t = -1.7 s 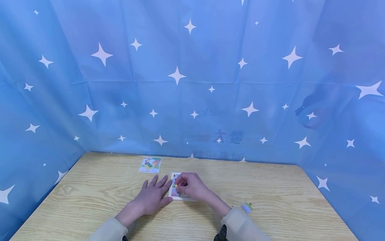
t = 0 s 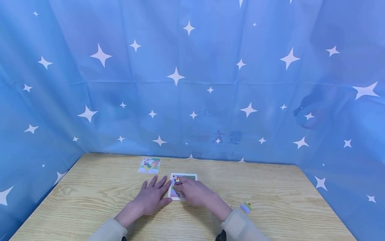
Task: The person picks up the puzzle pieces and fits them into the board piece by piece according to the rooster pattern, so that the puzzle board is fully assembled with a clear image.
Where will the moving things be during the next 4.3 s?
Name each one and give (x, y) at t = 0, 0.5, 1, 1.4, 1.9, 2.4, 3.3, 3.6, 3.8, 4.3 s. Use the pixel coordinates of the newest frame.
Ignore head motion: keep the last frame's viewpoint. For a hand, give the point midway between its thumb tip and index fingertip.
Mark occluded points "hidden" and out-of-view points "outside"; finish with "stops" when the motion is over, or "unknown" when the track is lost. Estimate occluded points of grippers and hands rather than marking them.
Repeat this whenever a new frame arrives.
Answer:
right hand: (181, 191) (182, 190) (182, 191) (181, 190) (181, 191) (185, 188) (234, 210) (235, 213) (236, 213) (233, 212)

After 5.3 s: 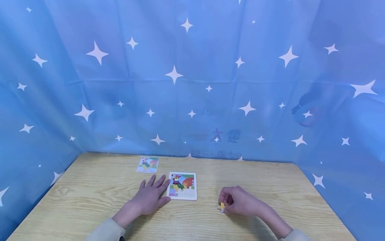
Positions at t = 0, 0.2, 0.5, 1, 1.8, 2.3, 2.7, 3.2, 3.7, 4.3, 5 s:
yellow and blue rooster-feet puzzle piece: (222, 208) (219, 204) (209, 194) (188, 187) (180, 190) (180, 191) stops
right hand: (227, 208) (224, 203) (214, 193) (193, 185) (185, 190) (184, 190) (184, 191) (184, 191) (185, 193) (198, 191) (242, 194)

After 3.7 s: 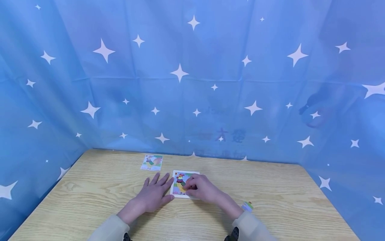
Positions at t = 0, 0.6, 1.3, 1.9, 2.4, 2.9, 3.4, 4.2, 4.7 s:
right hand: (188, 191) (201, 190) (246, 195) (253, 198) (254, 204) (253, 205) (252, 207) stops

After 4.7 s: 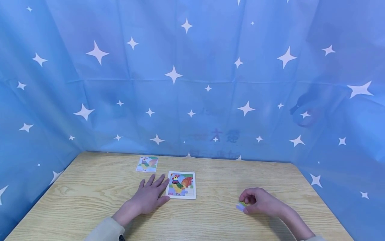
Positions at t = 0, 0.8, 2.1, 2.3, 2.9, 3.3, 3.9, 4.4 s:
lavender and blue puzzle piece with green top: (242, 206) (242, 205) (201, 188) (192, 189) (189, 190) stops
right hand: (246, 207) (247, 207) (204, 185) (196, 185) (191, 188) stops

